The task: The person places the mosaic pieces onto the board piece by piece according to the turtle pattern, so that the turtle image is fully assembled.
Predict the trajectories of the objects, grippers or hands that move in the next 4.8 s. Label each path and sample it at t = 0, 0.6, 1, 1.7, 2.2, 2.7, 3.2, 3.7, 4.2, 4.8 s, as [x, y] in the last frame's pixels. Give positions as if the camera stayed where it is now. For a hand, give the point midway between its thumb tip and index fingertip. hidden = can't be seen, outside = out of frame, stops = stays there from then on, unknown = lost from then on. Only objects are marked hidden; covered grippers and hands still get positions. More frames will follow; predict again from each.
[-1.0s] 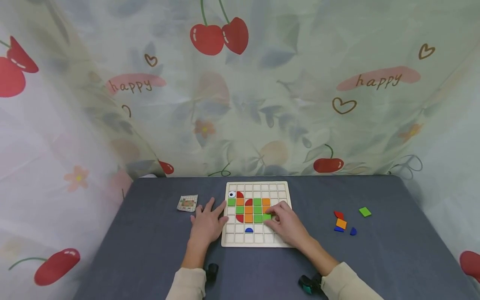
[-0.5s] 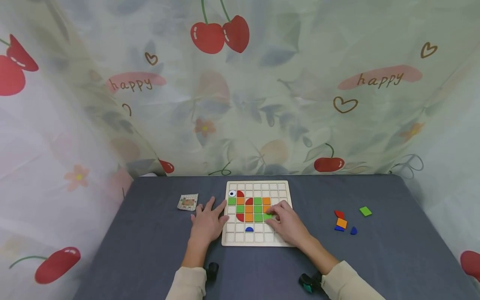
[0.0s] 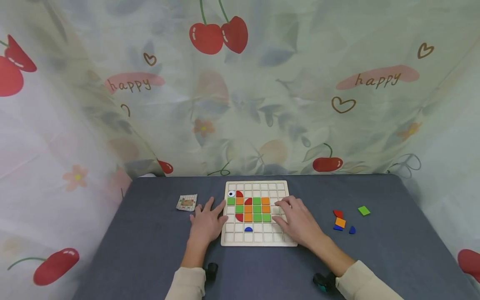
red quarter-circle tile: [338, 213] [338, 213] [338, 213] [338, 212] [326, 204] [304, 204] [285, 201] [274, 200] stops
right hand: [273, 209] [302, 206] [326, 205] [334, 211] [320, 202] [301, 205] [284, 198] [275, 198] stops

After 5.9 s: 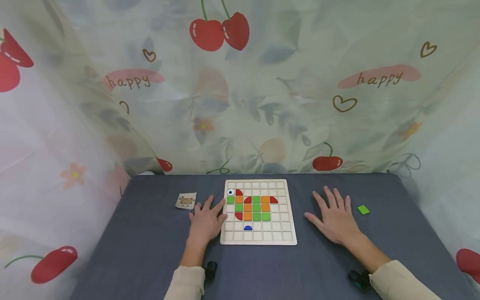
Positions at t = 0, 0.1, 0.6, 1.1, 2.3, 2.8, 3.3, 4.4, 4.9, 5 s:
orange square tile: [340, 221] [340, 221] [340, 221] [339, 220] [298, 204] [278, 205] [274, 207] stops
right hand: [308, 201] [312, 202] [327, 208] [333, 218] [294, 203] [275, 204] [272, 204] [292, 197] [315, 197] [322, 196]

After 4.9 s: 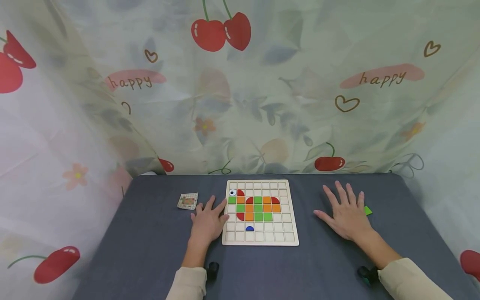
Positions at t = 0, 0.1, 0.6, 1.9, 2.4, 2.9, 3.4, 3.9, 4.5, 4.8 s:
green square tile: [367, 211] [367, 211] [367, 211] [328, 204] [295, 208] [278, 216] stops
right hand: [317, 197] [324, 197] [346, 198] [323, 204] [292, 208] [275, 215] [275, 215] [283, 205] [310, 208] [323, 212]

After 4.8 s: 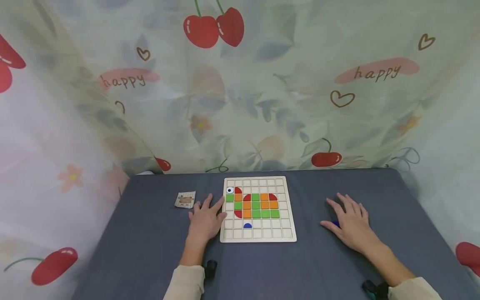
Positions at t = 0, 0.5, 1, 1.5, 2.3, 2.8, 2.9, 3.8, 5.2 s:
blue semicircle tile: [335, 223] [336, 223] [323, 215] [296, 207] [282, 202] stops
right hand: [320, 209] [331, 220] [319, 214] [293, 207] [280, 202] [280, 202] [281, 200] [308, 201] [343, 223]

